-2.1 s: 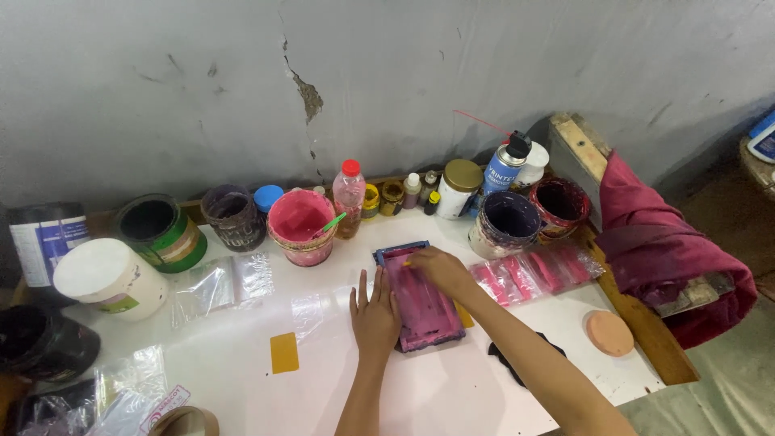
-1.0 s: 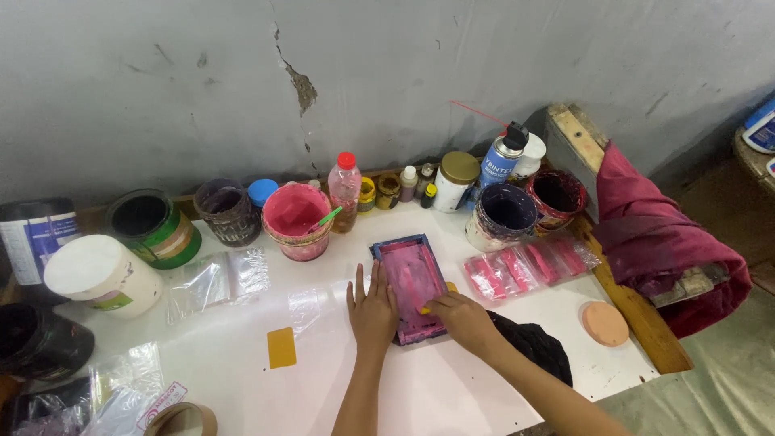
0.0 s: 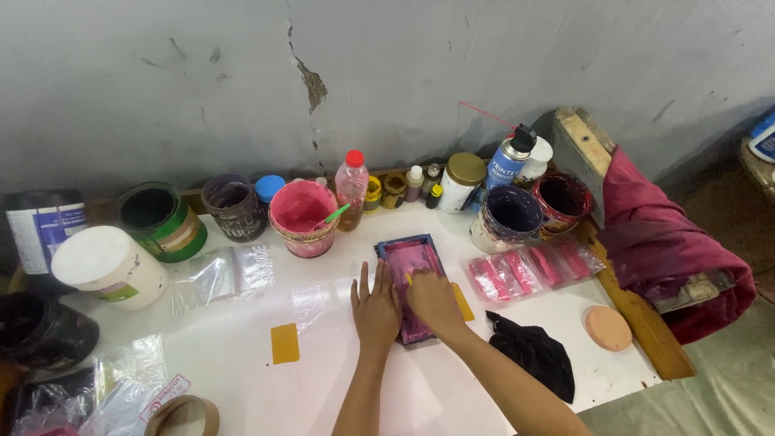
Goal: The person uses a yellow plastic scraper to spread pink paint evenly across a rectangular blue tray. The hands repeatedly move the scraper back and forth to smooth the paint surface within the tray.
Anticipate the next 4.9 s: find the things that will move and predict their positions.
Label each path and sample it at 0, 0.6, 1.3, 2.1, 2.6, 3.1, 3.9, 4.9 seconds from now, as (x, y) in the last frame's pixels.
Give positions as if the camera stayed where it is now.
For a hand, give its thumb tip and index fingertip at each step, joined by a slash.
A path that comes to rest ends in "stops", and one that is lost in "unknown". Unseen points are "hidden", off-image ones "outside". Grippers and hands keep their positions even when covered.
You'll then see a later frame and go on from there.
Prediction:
yellow plastic scraper: (409, 281) (397, 266) (399, 256) (413, 281) (434, 318) (427, 250) (461, 309) (449, 310)
right hand: (411, 286)/(416, 286) (402, 267)/(410, 270) (405, 258)/(414, 262) (413, 284)/(406, 285) (432, 318)/(424, 320) (417, 255)/(406, 256) (442, 316)/(429, 319) (432, 313)/(422, 313)

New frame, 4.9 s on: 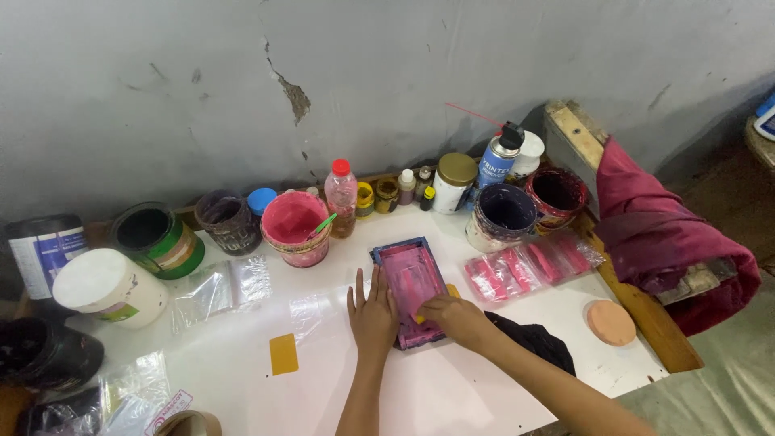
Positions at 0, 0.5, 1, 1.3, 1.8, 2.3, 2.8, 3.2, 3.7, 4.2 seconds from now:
yellow plastic scraper: (421, 319) (457, 342) (497, 366) stops
rectangular blue tray with pink paint: (414, 293) (414, 293) (414, 293) (415, 292) (414, 289) (432, 241) (385, 296) stops
left hand: (389, 293)/(384, 271) (390, 290)/(380, 268) (380, 316)/(374, 302) (386, 322)/(383, 310) (391, 322)/(390, 307) (360, 315)/(361, 302) (355, 316)/(353, 313) stops
right hand: (430, 316)/(420, 316) (428, 329)/(425, 326) (450, 305)/(446, 295) (447, 312)/(454, 305) (447, 308)/(450, 307) (465, 266)/(467, 264) (419, 316)/(425, 321) (411, 318)/(419, 323) stops

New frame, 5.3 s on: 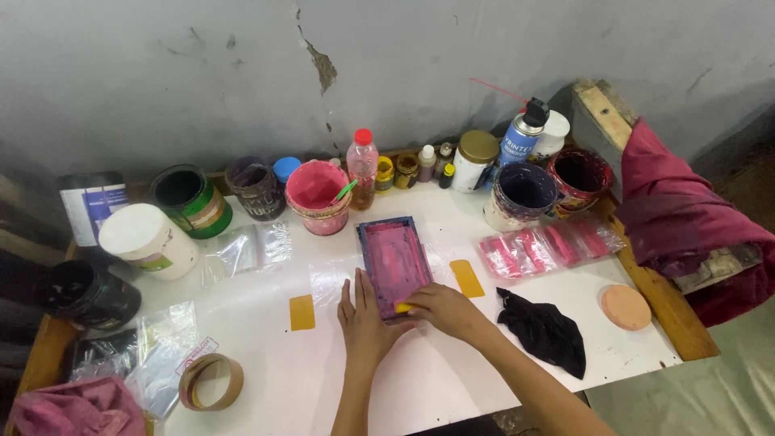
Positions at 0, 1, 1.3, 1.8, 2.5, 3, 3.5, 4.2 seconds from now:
yellow plastic scraper: (404, 306) (397, 273) (388, 241) (393, 242) (420, 272) (421, 269) (388, 242) (396, 279)
left hand: (420, 322)/(362, 273) (422, 308)/(364, 271) (422, 309)/(365, 272) (409, 297)/(352, 269) (368, 292)/(369, 288) (390, 294)/(358, 281) (432, 312)/(372, 275) (431, 310)/(374, 275)
right hand: (409, 310)/(403, 305) (399, 270)/(397, 266) (393, 242)/(388, 240) (399, 244)/(398, 237) (428, 270)/(428, 272) (426, 267)/(427, 269) (392, 242)/(386, 241) (411, 286)/(396, 276)

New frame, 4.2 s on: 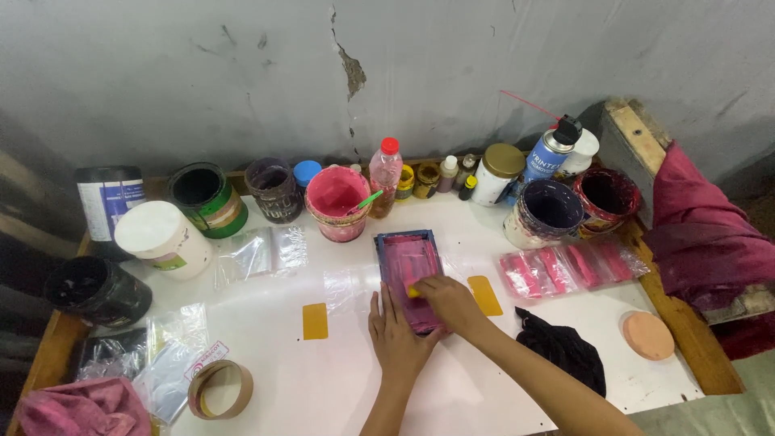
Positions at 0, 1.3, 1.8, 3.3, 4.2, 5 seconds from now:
yellow plastic scraper: (414, 292) (414, 278) (421, 301) (400, 249) (400, 240) (407, 276)
left hand: (449, 327)/(392, 287) (448, 329)/(389, 289) (432, 326)/(389, 290) (449, 329)/(390, 291) stops
right hand: (428, 300)/(414, 289) (427, 286)/(414, 276) (429, 307)/(429, 314) (411, 259)/(408, 263) (414, 250)/(412, 252) (405, 276)/(414, 280)

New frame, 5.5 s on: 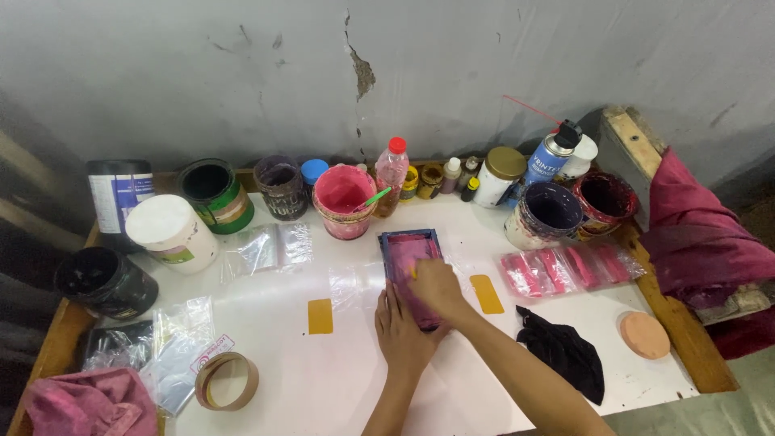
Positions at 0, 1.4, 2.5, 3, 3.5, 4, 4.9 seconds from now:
yellow plastic scraper: (413, 271) (414, 274) (416, 258) (425, 301) (432, 296) (415, 265) (412, 246)
right hand: (411, 272)/(419, 277) (427, 280)/(409, 275) (424, 261)/(411, 258) (440, 316)/(425, 301) (430, 297)/(430, 288) (417, 269)/(417, 271) (421, 257)/(418, 260)

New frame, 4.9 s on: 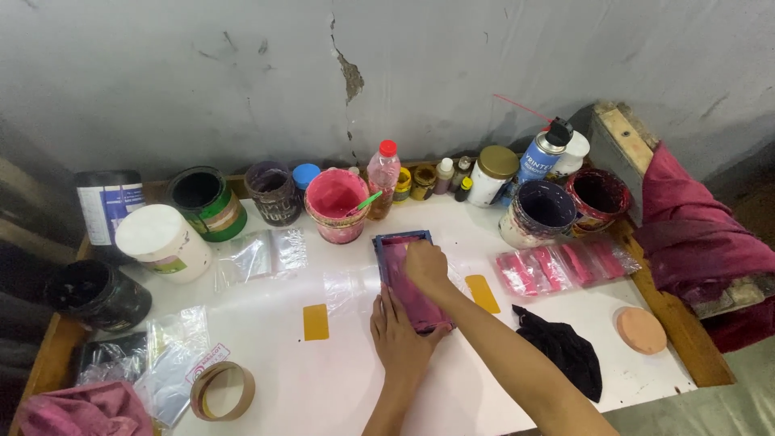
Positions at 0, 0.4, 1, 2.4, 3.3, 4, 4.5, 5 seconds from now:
yellow plastic scraper: (407, 247) (406, 243) (406, 240) (412, 252) (422, 303) (414, 264) (399, 269) (415, 300)
right hand: (416, 258)/(414, 261) (411, 255)/(412, 254) (410, 245)/(409, 248) (413, 255)/(406, 255) (434, 318)/(421, 303) (419, 267)/(430, 269) (409, 270)/(395, 272) (423, 300)/(423, 306)

